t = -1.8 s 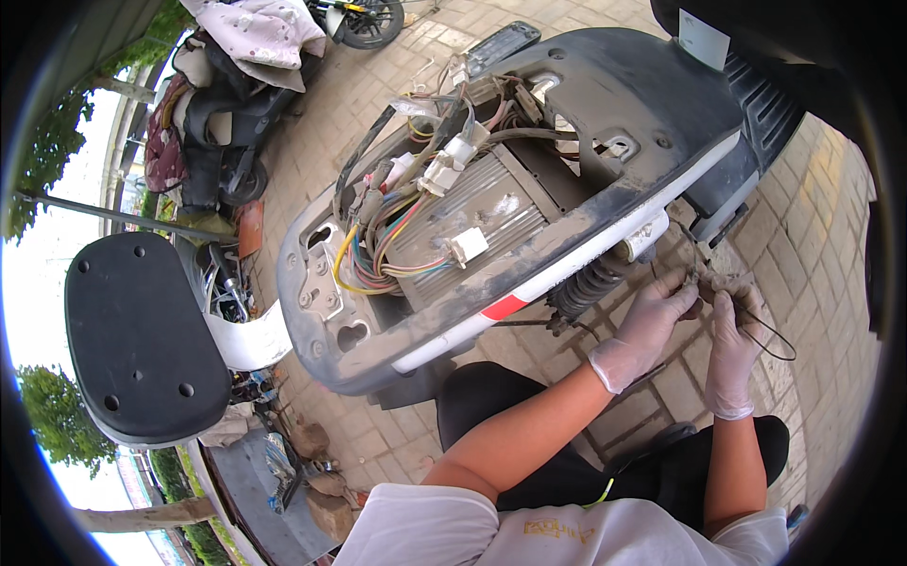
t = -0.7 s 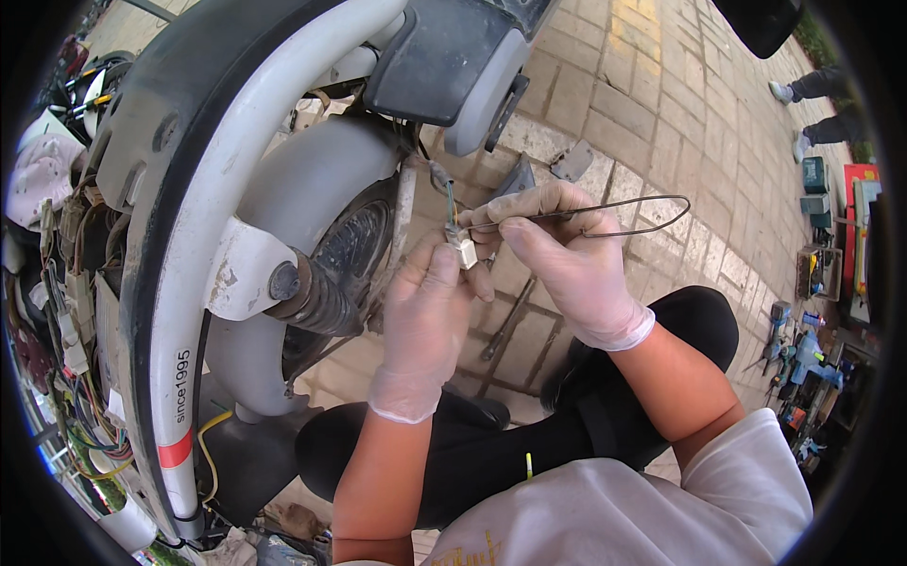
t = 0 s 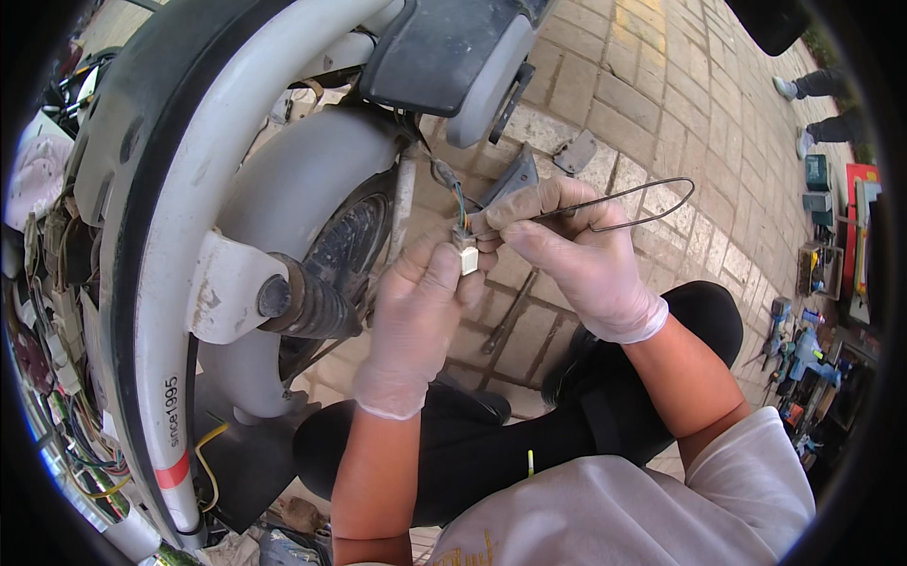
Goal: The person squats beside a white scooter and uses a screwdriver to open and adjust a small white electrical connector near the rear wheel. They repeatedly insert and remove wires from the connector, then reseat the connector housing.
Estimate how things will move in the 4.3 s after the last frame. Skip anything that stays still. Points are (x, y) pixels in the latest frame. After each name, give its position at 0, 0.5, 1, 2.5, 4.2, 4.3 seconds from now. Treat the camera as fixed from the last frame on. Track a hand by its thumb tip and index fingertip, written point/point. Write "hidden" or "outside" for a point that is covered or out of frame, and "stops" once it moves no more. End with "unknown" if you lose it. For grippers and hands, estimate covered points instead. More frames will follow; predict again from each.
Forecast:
small white electrical connector with colored wires: (466, 255) (469, 249) (472, 235) (464, 226) stops
thin black metal pick with looped handle: (592, 204) (589, 229) (588, 204) (584, 247) (510, 266) (516, 262)
left hand: (448, 245)/(478, 218) (453, 243)/(476, 216) (480, 248)/(485, 215) (476, 238)/(487, 219) (455, 225)/(485, 206) (453, 225)/(486, 205)
right hand: (513, 233)/(495, 218) (510, 242)/(499, 222) (518, 220)/(505, 204) (493, 234)/(493, 222) (503, 221)/(476, 231) (509, 217)/(477, 229)

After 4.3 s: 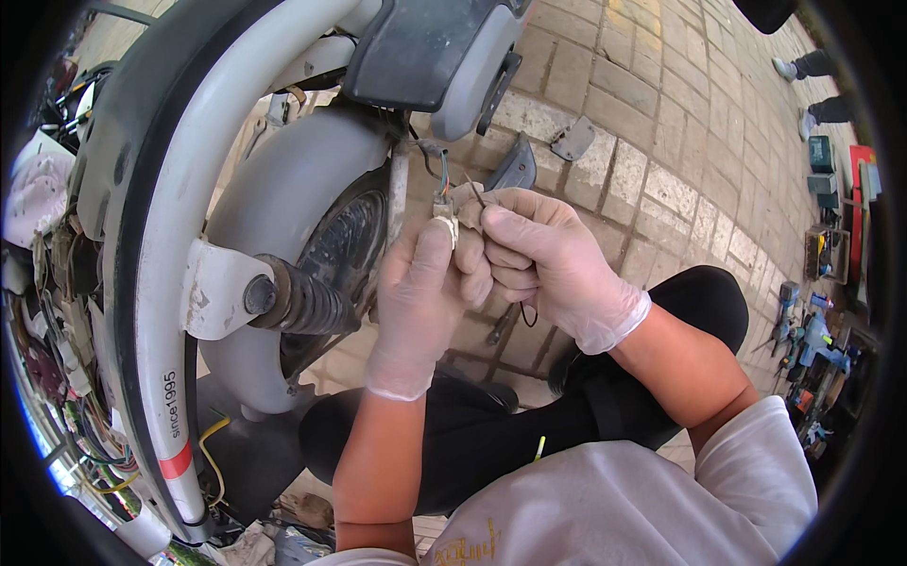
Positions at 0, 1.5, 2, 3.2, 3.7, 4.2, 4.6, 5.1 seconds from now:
small white electrical connector with colored wires: (446, 222) (424, 223) (427, 224) (435, 218) (430, 219) (425, 224) stops
thin black metal pick with looped handle: (503, 252) (523, 210) (495, 224) (497, 219) (509, 208) (524, 203) (521, 202) (526, 210)
left hand: (439, 218)/(473, 196) (424, 229)/(424, 197) (425, 231)/(428, 199) (434, 223)/(427, 195) (428, 228)/(427, 195) (425, 228)/(428, 195) (422, 231)/(428, 195) (433, 236)/(432, 202)
right hand: (494, 207)/(464, 221) (484, 230)/(465, 209) (476, 231)/(459, 210) (455, 220)/(443, 220) (477, 214)/(468, 199) (486, 219)/(468, 202) (482, 218)/(470, 200) (485, 224)/(469, 208)

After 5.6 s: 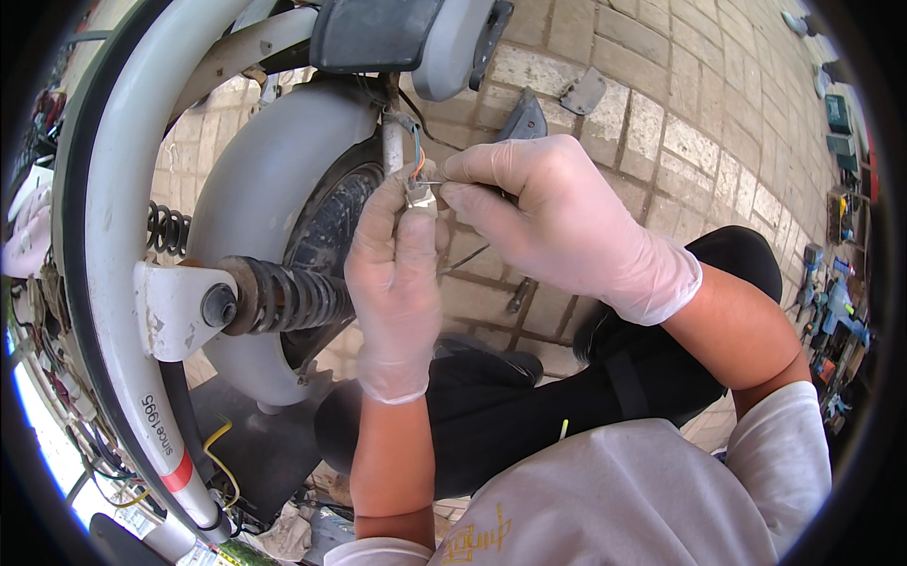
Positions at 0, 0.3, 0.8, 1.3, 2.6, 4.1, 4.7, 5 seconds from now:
thin black metal pick with looped handle: (496, 188) (498, 187) (505, 185) (509, 179) (500, 198) (471, 205) (484, 205) (486, 192)
right hand: (457, 197)/(447, 182) (451, 186)/(441, 198) (474, 197)/(452, 181) (472, 199)/(451, 190) (458, 204)/(449, 196) (463, 210)/(448, 215) (498, 221)/(499, 241) (503, 210)/(500, 222)

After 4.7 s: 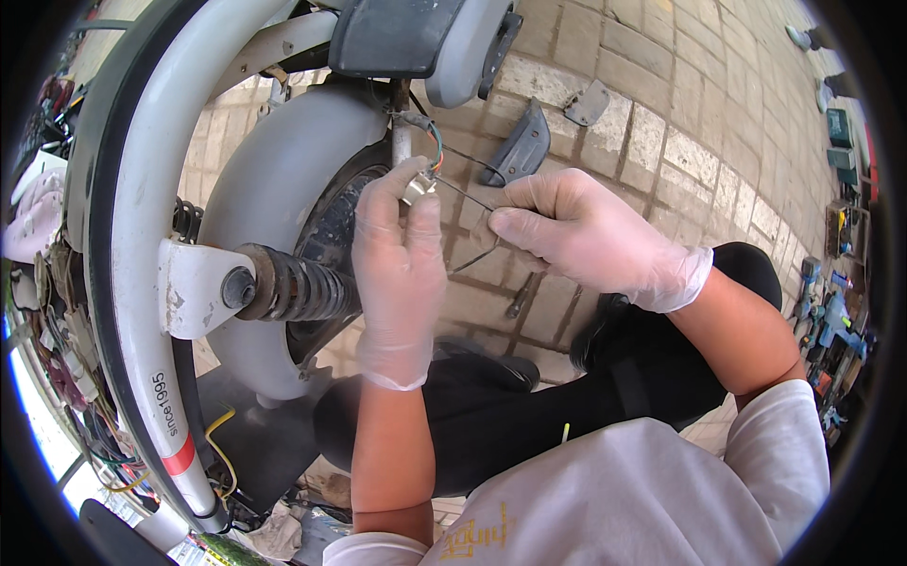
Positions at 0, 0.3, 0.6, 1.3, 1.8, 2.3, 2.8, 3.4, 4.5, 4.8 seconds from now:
small white electrical connector with colored wires: (419, 187) (430, 182) (435, 181) (443, 185) (457, 197) (477, 217) (454, 193) (467, 184) (468, 194) (460, 183)
thin black metal pick with looped handle: (489, 208) (491, 196) (485, 206) (493, 177) (491, 171) (509, 174) (528, 178) (524, 202) (522, 204) (515, 197)
left hand: (428, 197)/(417, 165) (441, 196)/(422, 169) (444, 195)/(443, 184) (461, 197)/(457, 182) (477, 202)/(472, 181) (493, 219)/(478, 186) (475, 209)/(469, 168) (480, 199)/(464, 160) (477, 209)/(454, 168) (470, 197)/(446, 160)
right hand: (502, 223)/(502, 243) (507, 213)/(504, 225) (484, 220)/(489, 225) (496, 187)/(507, 194) (479, 183)/(502, 202) (496, 133)/(505, 168) (542, 193)/(542, 186) (541, 221)/(525, 200) (526, 214)/(513, 204) (518, 210)/(504, 196)

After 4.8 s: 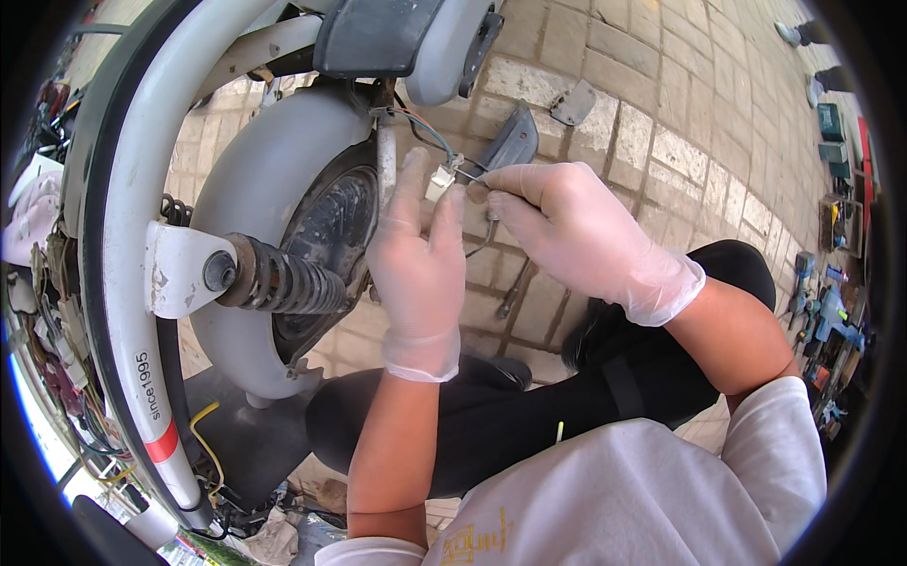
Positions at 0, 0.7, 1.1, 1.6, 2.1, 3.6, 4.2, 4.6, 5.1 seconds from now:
small white electrical connector with colored wires: (442, 180) (438, 183) (443, 186) (443, 187) (437, 189) hidden hidden (454, 205) (445, 204)
thin black metal pick with looped handle: (496, 191) (492, 194) (488, 194) (491, 159) (473, 149) hidden (537, 125) (554, 116) (564, 123)
left hand: (453, 193)/(429, 158) (446, 197)/(426, 162) (452, 202)/(432, 169) (449, 207)/(431, 171) (449, 207)/(440, 189) (495, 136)/(488, 153) (452, 164)/(474, 168) (465, 218)/(462, 179) (455, 219)/(448, 173)
right hand: (499, 203)/(485, 191) (496, 201)/(486, 204) (489, 200)/(478, 187) (514, 165)/(517, 160) (512, 150)/(514, 140) (509, 138)/(500, 129) (567, 137)/(514, 78) (563, 111)/(512, 115) (487, 181)/(474, 183)

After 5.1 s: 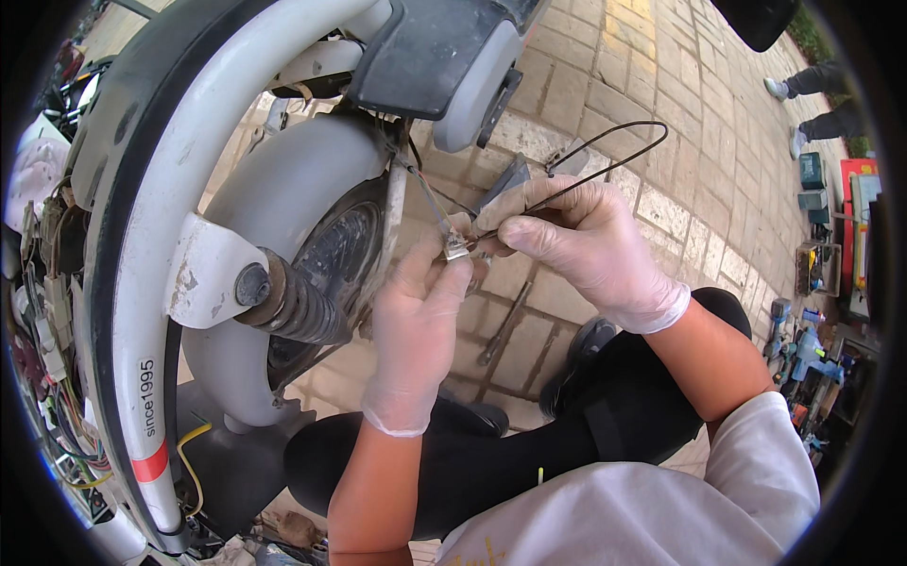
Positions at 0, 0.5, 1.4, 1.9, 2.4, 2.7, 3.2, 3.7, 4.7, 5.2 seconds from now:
small white electrical connector with colored wires: (455, 248) (455, 251) (466, 248) (464, 246) (457, 241) (462, 241) (463, 235) (465, 235) (457, 228) (458, 228)
thin black metal pick with looped handle: (581, 183) (573, 176) (563, 149) (571, 171) (597, 204) (607, 243) (605, 226) (601, 224) (608, 202) (604, 190)
left hand: (464, 263)/(459, 219) (465, 264)/(462, 220) (467, 259)/(471, 219) (475, 254)/(470, 215) (471, 255)/(475, 229) (477, 258)/(472, 221) (482, 247)/(477, 213) (481, 248)/(472, 216) (470, 239)/(464, 198) (462, 244)/(448, 202)
right hand: (509, 229)/(492, 230) (512, 212)/(493, 206) (502, 208)/(498, 212) (513, 207)/(493, 208) (509, 230)/(489, 213) (497, 254)/(497, 228) (500, 235)/(493, 218) (492, 233)/(490, 215) (509, 224)/(499, 211) (493, 227)/(495, 214)

